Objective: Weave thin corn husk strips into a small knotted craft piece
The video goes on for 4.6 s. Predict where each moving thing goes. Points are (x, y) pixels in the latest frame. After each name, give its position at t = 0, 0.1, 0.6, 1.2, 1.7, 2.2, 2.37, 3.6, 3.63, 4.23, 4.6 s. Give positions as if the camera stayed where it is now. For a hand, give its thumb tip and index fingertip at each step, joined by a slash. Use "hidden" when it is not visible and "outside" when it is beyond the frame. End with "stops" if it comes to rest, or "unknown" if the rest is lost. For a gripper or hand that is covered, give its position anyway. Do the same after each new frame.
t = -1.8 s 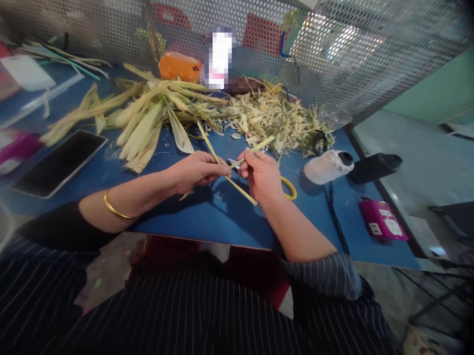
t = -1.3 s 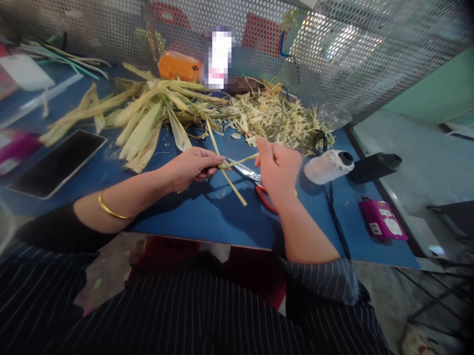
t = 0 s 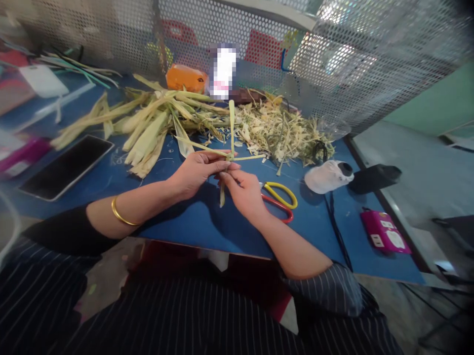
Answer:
knotted corn husk strips: (231, 157) (230, 156) (226, 160) (224, 168) (220, 162) (226, 179) (227, 180) (228, 193) (228, 193) (227, 162) (225, 166)
left hand: (234, 163)/(235, 160) (233, 163)/(234, 158) (230, 163)/(231, 158) (232, 169)/(227, 172) (225, 155)/(221, 169) (234, 183)/(229, 190) (233, 183)/(230, 192) (238, 200)/(235, 211) (239, 200)/(236, 211) (225, 161)/(232, 160) (228, 166)/(231, 167)
right hand: (220, 172)/(220, 185) (222, 173)/(221, 186) (217, 180)/(220, 192) (224, 177)/(228, 189) (231, 163)/(224, 183) (239, 157)/(235, 170) (239, 156)/(235, 171) (229, 170)/(233, 184) (229, 170)/(233, 184) (231, 167)/(224, 165) (231, 170)/(231, 180)

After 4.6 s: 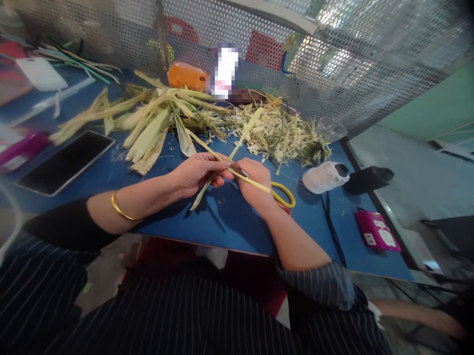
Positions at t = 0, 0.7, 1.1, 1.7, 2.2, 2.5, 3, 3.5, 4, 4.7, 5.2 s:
knotted corn husk strips: (227, 165) (227, 155) (229, 159) (228, 154) (225, 158) (223, 162) (229, 184) (221, 168) (224, 165) (226, 165) (229, 168)
left hand: (230, 165)/(233, 165) (229, 157)/(233, 156) (234, 162)/(238, 161) (223, 167)/(239, 151) (226, 157)/(229, 154) (227, 160)/(229, 157) (236, 188)/(232, 197) (229, 164)/(225, 172) (225, 164)/(228, 160) (235, 172)/(237, 166) (236, 174)/(237, 167)
right hand: (233, 168)/(232, 178) (221, 172)/(219, 183) (222, 176)/(225, 188) (228, 173)/(230, 186) (235, 175)/(240, 188) (227, 178)/(230, 190) (229, 170)/(230, 167) (227, 181)/(224, 184) (229, 175)/(227, 178) (218, 182)/(216, 184) (238, 166)/(238, 169)

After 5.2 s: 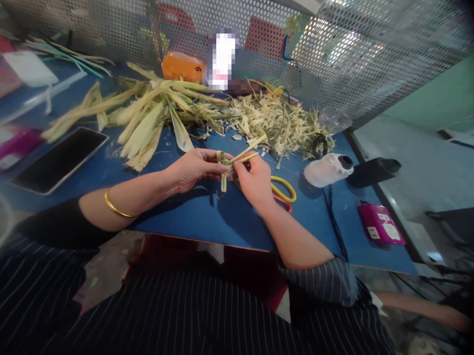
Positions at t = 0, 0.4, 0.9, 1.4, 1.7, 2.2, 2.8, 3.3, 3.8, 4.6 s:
knotted corn husk strips: (226, 163) (215, 152) (227, 167) (227, 163) (219, 154) (221, 157) (220, 157) (227, 158) (229, 163) (235, 181)
left hand: (233, 168)/(234, 160) (223, 152)/(222, 145) (230, 174)/(231, 174) (234, 168)/(231, 171) (229, 156)/(225, 158) (229, 160)/(226, 157) (230, 154)/(223, 156) (230, 159)/(224, 158) (227, 166)/(228, 165) (232, 187)/(235, 190)
right hand: (235, 160)/(235, 163) (231, 169)/(220, 167) (238, 156)/(243, 168) (239, 154)/(240, 156) (231, 164)/(231, 160) (221, 173)/(221, 178) (233, 160)/(226, 160) (233, 162)/(236, 172) (232, 164)/(236, 174) (242, 153)/(242, 161)

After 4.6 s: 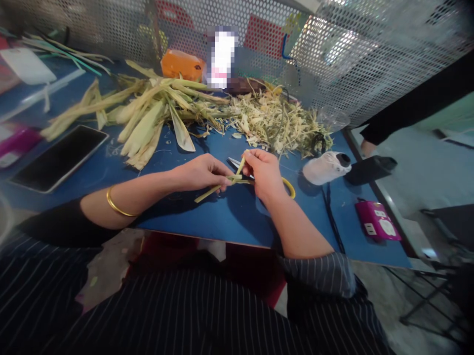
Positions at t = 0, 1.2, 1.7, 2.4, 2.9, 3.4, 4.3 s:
knotted corn husk strips: (236, 179) (223, 160) (226, 160) (224, 153) (221, 157) (221, 154) (226, 164)
left hand: (233, 185)/(236, 188) (232, 168)/(225, 173) (234, 166)/(227, 170) (231, 163)/(227, 166) (229, 157)/(223, 161) (230, 151)/(224, 158) (233, 162)/(226, 171)
right hand: (243, 151)/(243, 159) (234, 158)/(230, 163) (245, 153)/(239, 159) (215, 174)/(214, 176) (202, 197)/(202, 195) (226, 165)/(229, 174) (237, 151)/(236, 158)

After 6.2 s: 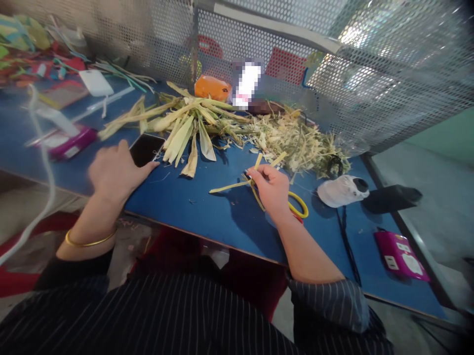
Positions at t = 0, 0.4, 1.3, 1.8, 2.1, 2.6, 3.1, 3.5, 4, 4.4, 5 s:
left hand: (160, 161)/(131, 151) (159, 158)/(134, 147) (255, 183)/(243, 179) (258, 181)/(252, 189) (259, 186)/(252, 195) (248, 177)/(239, 167) (169, 163)/(143, 142) (250, 191)/(243, 179) (264, 182)/(254, 179) (259, 182)/(252, 193) (260, 176)/(253, 184)
right hand: (251, 170)/(250, 178) (249, 171)/(251, 180) (257, 168)/(256, 171) (256, 168)/(257, 167) (253, 172)/(258, 176) (258, 166)/(261, 172) (254, 169)/(257, 175) (254, 170)/(257, 176) (259, 167)/(262, 172) (256, 169)/(259, 174) (265, 162)/(274, 153)

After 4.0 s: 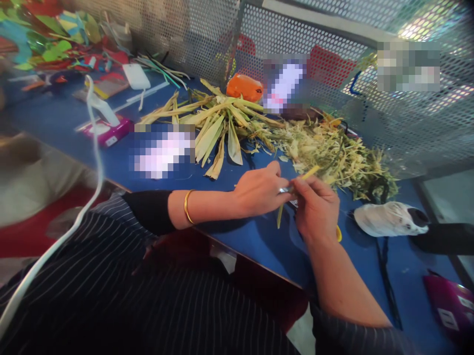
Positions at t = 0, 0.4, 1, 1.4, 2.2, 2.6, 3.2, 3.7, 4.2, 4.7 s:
knotted corn husk strips: (287, 193) (286, 192) (284, 188) (285, 196) (277, 177) (283, 165) (281, 169) (285, 185) (286, 198) (283, 187)
left hand: (298, 197)/(285, 191) (293, 196)/(281, 206) (295, 190)/(284, 197) (296, 201)/(288, 207) (286, 176)/(281, 180) (288, 170)/(287, 166) (285, 175)/(284, 166) (293, 186)/(281, 194) (292, 206)/(274, 212) (295, 186)/(286, 197)
right hand: (294, 180)/(297, 185) (290, 181)/(292, 187) (301, 175)/(311, 165) (301, 177)/(294, 180) (277, 187)/(281, 202) (292, 182)/(291, 183) (270, 191)/(273, 204) (316, 177)/(320, 168) (294, 183)/(293, 193) (316, 173)/(322, 167)

